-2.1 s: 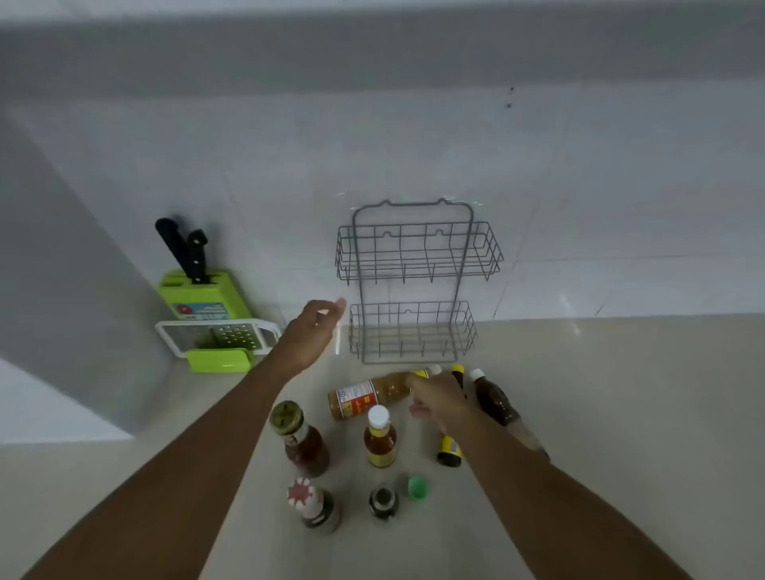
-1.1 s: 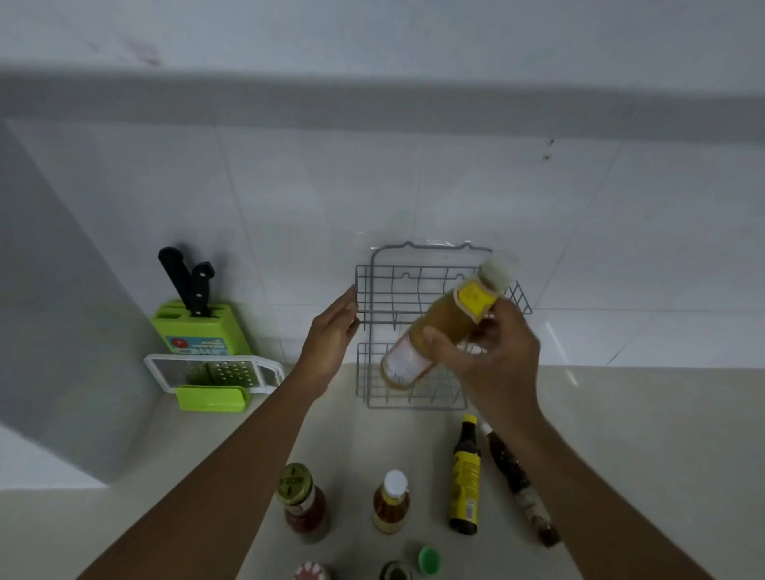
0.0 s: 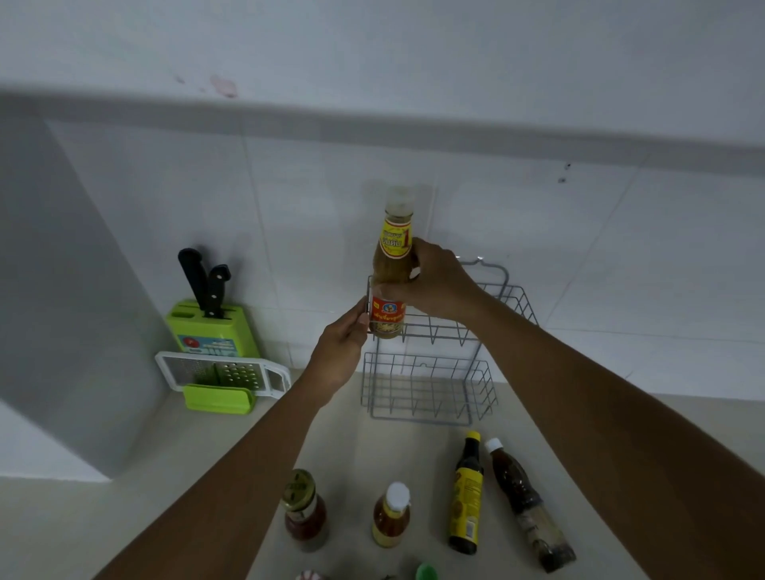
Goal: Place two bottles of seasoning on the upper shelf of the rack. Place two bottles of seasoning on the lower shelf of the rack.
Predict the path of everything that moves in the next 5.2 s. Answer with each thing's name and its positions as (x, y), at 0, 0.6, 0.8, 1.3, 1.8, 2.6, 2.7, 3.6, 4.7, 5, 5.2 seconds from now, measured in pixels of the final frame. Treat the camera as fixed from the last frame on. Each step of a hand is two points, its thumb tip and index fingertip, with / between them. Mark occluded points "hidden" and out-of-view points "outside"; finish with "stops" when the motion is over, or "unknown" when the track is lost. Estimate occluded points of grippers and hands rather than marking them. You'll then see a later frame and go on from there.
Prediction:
dark seasoning bottle with yellow cap and label: (466, 493) (466, 493) (466, 493) (466, 493) (473, 501) (471, 242) (465, 248) (452, 293) (425, 288) stops
dark brown bottle with white cap: (526, 503) (526, 503) (526, 503) (526, 503) (535, 504) (547, 261) (527, 257) (482, 290) (461, 286) stops
left hand: (366, 314)/(369, 296) (367, 327)/(376, 321) (387, 378)/(389, 387) (487, 453)/(475, 432) (489, 483)/(465, 462) (491, 220)/(460, 211) (490, 228)/(457, 213) (472, 272)/(444, 267) (440, 230)/(435, 189) (279, 366)/(300, 346) (241, 497)/(273, 463)
right hand: (376, 292)/(391, 253) (377, 303)/(396, 259) (409, 304)/(428, 255) (518, 474)/(530, 457) (531, 520)/(541, 512) (528, 291)/(536, 261) (515, 286)/(522, 255) (481, 303)/(478, 289) (483, 299)/(494, 262) (418, 366)/(405, 353) (330, 473)/(314, 432)

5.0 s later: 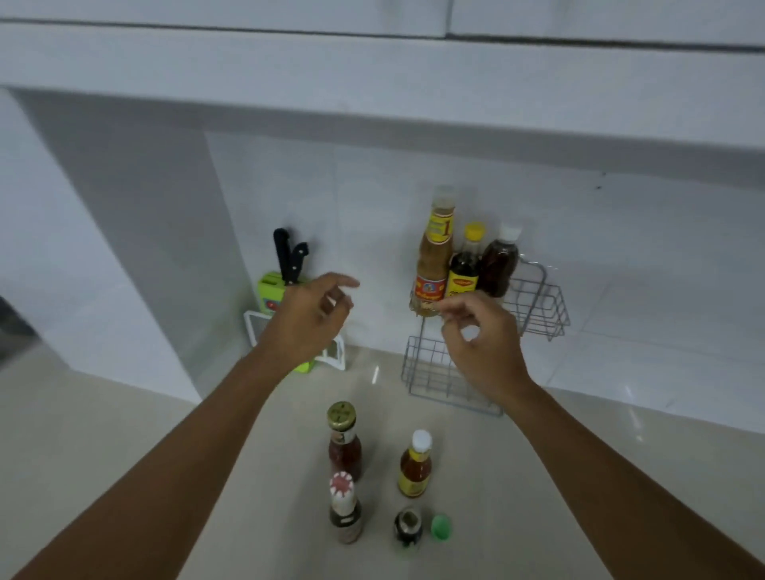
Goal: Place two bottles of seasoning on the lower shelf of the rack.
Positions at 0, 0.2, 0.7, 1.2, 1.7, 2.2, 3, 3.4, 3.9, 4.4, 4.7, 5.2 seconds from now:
red sauce bottle with gold cap: (344, 445) (344, 445) (337, 442) (354, 387) (418, 359) (410, 373) (434, 352) (426, 346) (417, 350) stops
left hand: (336, 313)/(353, 299) (296, 419)/(322, 396) (366, 470)/(354, 441) (350, 430)/(372, 407) (425, 392)/(419, 360) (417, 409)/(425, 380) (420, 389)/(411, 331) (396, 385)/(404, 365) (394, 386)/(414, 365) (393, 390)/(405, 367) (384, 408)/(401, 390) (396, 461)/(417, 420)
right hand: (443, 326)/(433, 313) (365, 400)/(356, 369) (332, 427)/(326, 393) (400, 359)/(394, 334) (452, 300)/(456, 321) (452, 311)/(452, 319) (425, 360)/(439, 340) (422, 359)/(429, 342) (410, 348)/(418, 330) (411, 351)/(422, 336) (443, 365)/(434, 347) (416, 429)/(417, 419)

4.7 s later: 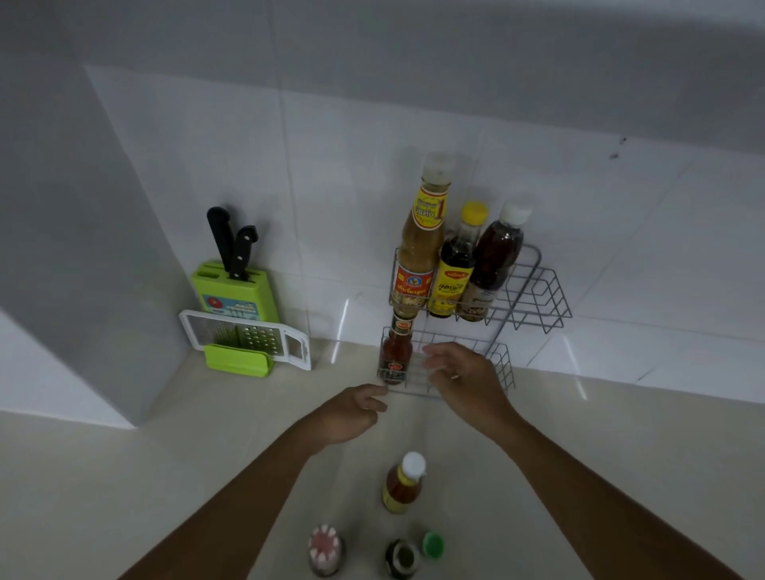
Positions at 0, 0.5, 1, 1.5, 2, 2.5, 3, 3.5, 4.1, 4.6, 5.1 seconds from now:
orange chili sauce bottle with white cap and yellow label: (404, 483) (403, 480) (438, 408) (451, 405) (439, 369) (465, 359) (433, 353) (426, 358) stops
small dark bottle with green label: (403, 558) (403, 558) (403, 558) (403, 558) (403, 558) (403, 558) (403, 558) (403, 558) (403, 558) (398, 559) (456, 540)
green bottle cap: (433, 545) (433, 545) (433, 545) (433, 545) (433, 545) (433, 545) (433, 545) (433, 545) (433, 545) outside (510, 525)
left hand: (367, 421)/(383, 396) (389, 494)/(409, 438) (441, 467)/(451, 430) (440, 468)/(447, 440) (452, 419)/(439, 363) (388, 410)/(385, 366) (389, 394)/(385, 352) (388, 398)/(385, 353) (421, 461)/(451, 412) outside/(392, 521) (486, 568)/(478, 522)
right hand: (436, 371)/(425, 350) (415, 462)/(414, 448) (505, 356)/(520, 389) (515, 343)/(543, 382) (450, 349)/(458, 369) (459, 379)/(469, 357) (432, 364)/(439, 346) (422, 368)/(430, 350) (473, 492)/(444, 455) outside/(438, 571) (511, 551)/(500, 501)

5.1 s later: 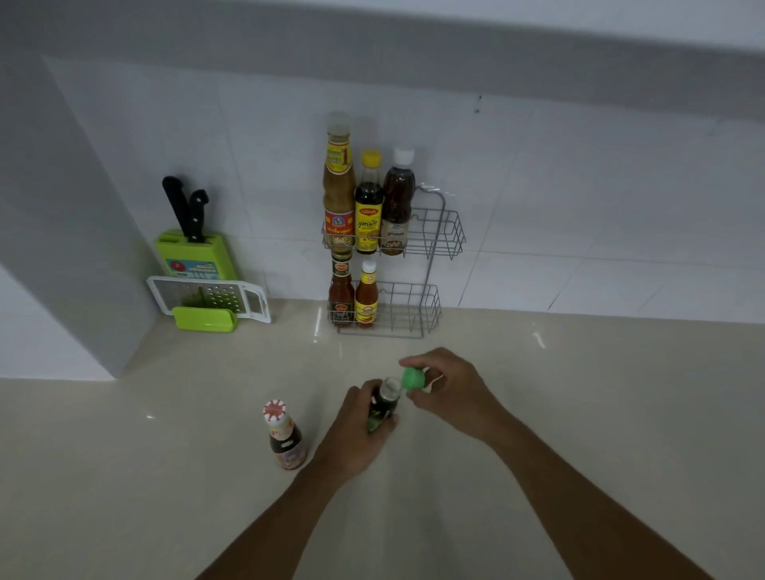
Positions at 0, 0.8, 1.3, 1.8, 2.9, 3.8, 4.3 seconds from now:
small dark bottle with green label: (381, 405) (397, 349) (398, 346) (402, 313) (390, 298) (385, 306) (385, 306)
green bottle cap: (412, 379) (424, 335) (424, 321) (417, 300) (396, 281) (390, 286) (390, 286)
left hand: (400, 414)/(393, 386) (408, 361)/(401, 326) (415, 369)/(420, 350) (394, 312)/(396, 284) (331, 318)/(337, 295) (304, 346)/(319, 330) (299, 472)/(300, 430)
right hand: (413, 395)/(404, 362) (406, 307)/(438, 353) (409, 304)/(433, 323) (426, 279)/(431, 305) (390, 300)/(393, 288) (413, 321)/(424, 291) (339, 392)/(324, 379)

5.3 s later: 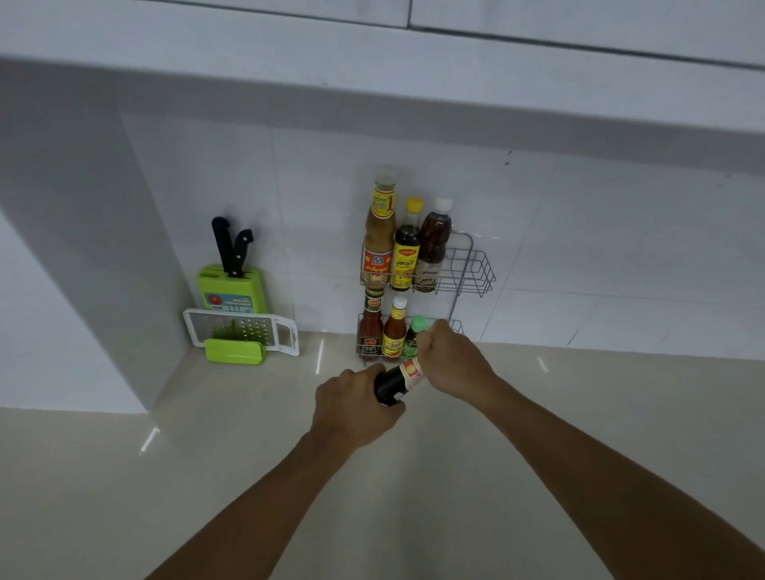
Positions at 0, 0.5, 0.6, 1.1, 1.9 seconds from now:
dark sauce bottle with red and white cap: (390, 384) (391, 388) (405, 376) (435, 364) (445, 339)
left hand: (397, 406)/(385, 386) (416, 403)/(415, 390) (419, 392)/(414, 368) (429, 402)/(417, 333) (368, 365)/(354, 337)
right hand: (423, 328)/(429, 343) (432, 316)/(423, 325) (445, 314)/(441, 330) (430, 361)/(427, 351) (445, 337)/(443, 327)

